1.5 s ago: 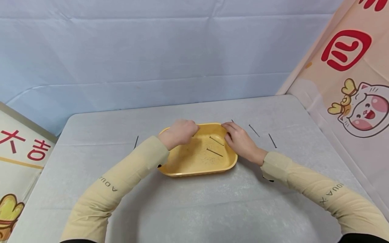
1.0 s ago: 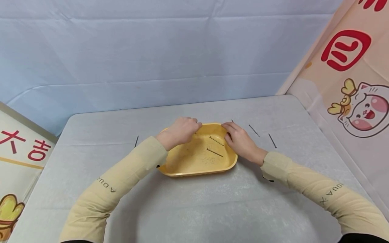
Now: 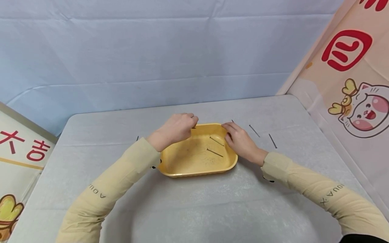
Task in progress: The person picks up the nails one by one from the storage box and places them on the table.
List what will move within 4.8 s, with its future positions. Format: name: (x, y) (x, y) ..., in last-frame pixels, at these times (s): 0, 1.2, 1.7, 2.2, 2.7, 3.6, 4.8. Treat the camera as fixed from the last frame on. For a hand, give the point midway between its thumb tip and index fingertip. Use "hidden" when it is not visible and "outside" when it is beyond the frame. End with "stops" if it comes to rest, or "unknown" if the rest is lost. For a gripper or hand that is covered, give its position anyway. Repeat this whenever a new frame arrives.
long dark metal nail: hidden (183, 122) (180, 121) (177, 120) (173, 120) (161, 122) (151, 126)
left hand: (193, 127) (186, 123) (184, 121) (182, 121) (178, 120) (168, 120) (158, 123)

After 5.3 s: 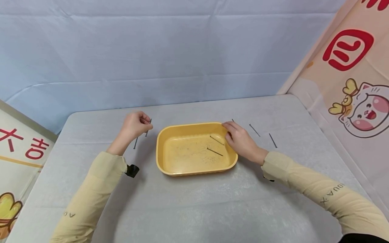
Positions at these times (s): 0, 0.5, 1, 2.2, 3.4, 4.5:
long dark metal nail: (149, 128) (146, 131) (144, 136) (144, 144) (139, 154) (139, 156)
left hand: (155, 124) (152, 128) (150, 133) (151, 141) (148, 151) (147, 152)

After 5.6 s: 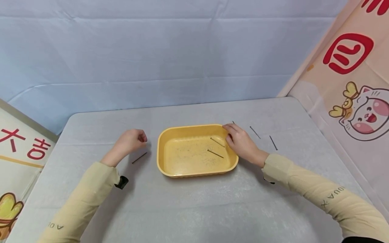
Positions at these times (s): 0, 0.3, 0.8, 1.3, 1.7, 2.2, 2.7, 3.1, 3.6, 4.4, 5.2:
left hand: (149, 143) (151, 141) (158, 138) (163, 137) (166, 136) (170, 134) (176, 133) (181, 132) (186, 131) (196, 130) (203, 129)

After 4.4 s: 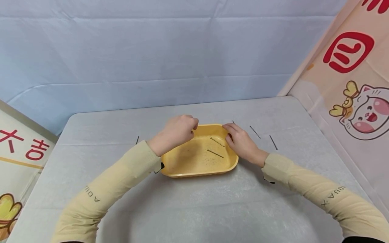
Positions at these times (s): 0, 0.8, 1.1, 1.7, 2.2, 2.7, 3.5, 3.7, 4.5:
left hand: (196, 130) (203, 129) (207, 132) (211, 134) (213, 137) (216, 142) (220, 147) (220, 148) (219, 153)

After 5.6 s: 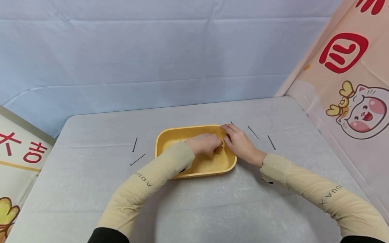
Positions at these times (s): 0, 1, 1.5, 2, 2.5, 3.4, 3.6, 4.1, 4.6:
long dark metal nail: (216, 151) (212, 147) (211, 146) (210, 143) (209, 140) (209, 136) (209, 134) (207, 131) (206, 128)
left hand: (216, 151) (213, 147) (212, 146) (211, 144) (212, 141) (211, 136) (211, 135) (210, 132) (209, 129)

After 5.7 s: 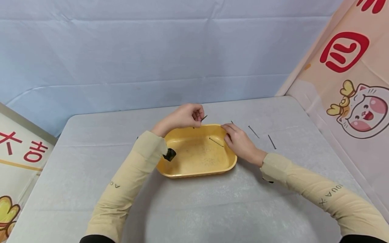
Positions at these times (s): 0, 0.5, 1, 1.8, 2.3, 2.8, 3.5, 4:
long dark metal nail: (200, 122) (196, 117) (192, 116) (184, 117) (179, 119) (172, 123) (163, 128) (156, 131)
left hand: (205, 122) (201, 118) (197, 116) (190, 116) (184, 118) (177, 122) (168, 127) (162, 130)

